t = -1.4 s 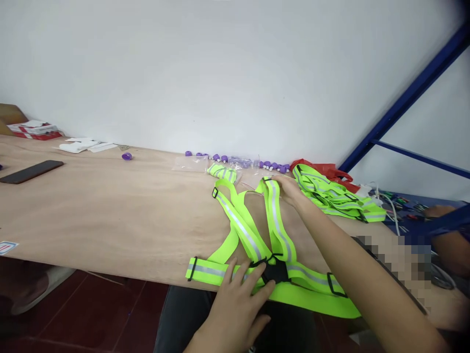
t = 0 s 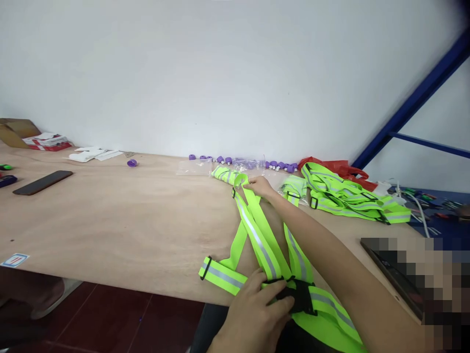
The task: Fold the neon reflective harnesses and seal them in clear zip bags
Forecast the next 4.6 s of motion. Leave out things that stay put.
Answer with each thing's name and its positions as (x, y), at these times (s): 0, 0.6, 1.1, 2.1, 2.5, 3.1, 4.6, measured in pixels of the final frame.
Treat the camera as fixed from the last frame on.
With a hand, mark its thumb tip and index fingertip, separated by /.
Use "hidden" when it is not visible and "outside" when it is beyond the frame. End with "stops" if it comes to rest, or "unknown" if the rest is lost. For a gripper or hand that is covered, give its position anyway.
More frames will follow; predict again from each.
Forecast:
neon reflective harness: (275, 263) (265, 258) (275, 260) (269, 227) (273, 245) (276, 260) (283, 261)
left hand: (292, 313)/(298, 302) (309, 349)/(300, 285) (297, 332)/(295, 280) (268, 258)/(266, 252) (226, 274)/(229, 248) (206, 305)/(214, 270) (221, 308)/(222, 270)
right hand: (242, 189)/(252, 191) (223, 189)/(232, 192) (267, 202)/(267, 197) (350, 240)/(323, 224) (341, 289)/(327, 255) (357, 312)/(338, 296) (333, 305)/(322, 279)

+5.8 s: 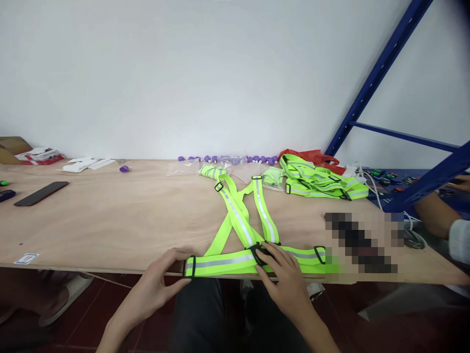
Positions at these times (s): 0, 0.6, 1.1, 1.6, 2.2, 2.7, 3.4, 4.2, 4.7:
neon reflective harness: (250, 235) (252, 234) (258, 234) (259, 229) (259, 230) (261, 231) (259, 233) (253, 229) (250, 224)
left hand: (189, 276)/(195, 255) (202, 234)/(199, 227) (221, 239)/(222, 220) (302, 256)/(311, 253) (292, 268)/(288, 263) (282, 271)/(290, 261) (274, 286)/(279, 257) (274, 282)/(276, 258) (268, 290)/(276, 284)
right hand: (260, 265)/(255, 252) (258, 263)/(252, 248) (260, 268)/(254, 247) (248, 288)/(245, 271) (309, 274)/(293, 259) (321, 262)/(323, 260) (308, 234)/(305, 223) (274, 255)/(270, 241) (245, 264)/(241, 248)

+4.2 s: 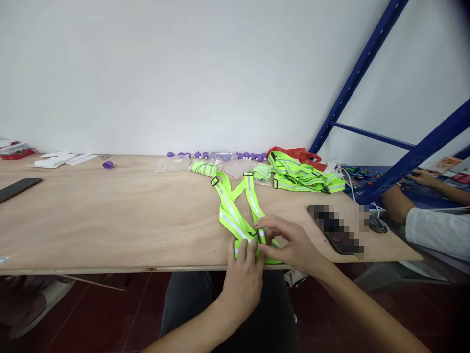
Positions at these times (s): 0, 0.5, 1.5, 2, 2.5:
left hand: (261, 269)/(263, 247) (255, 275)/(263, 269) (236, 263)/(246, 257) (239, 239)/(242, 242) (235, 234)/(241, 236)
right hand: (262, 243)/(258, 230) (235, 254)/(231, 239) (269, 266)/(258, 254) (264, 240)/(261, 231) (258, 238)/(250, 233)

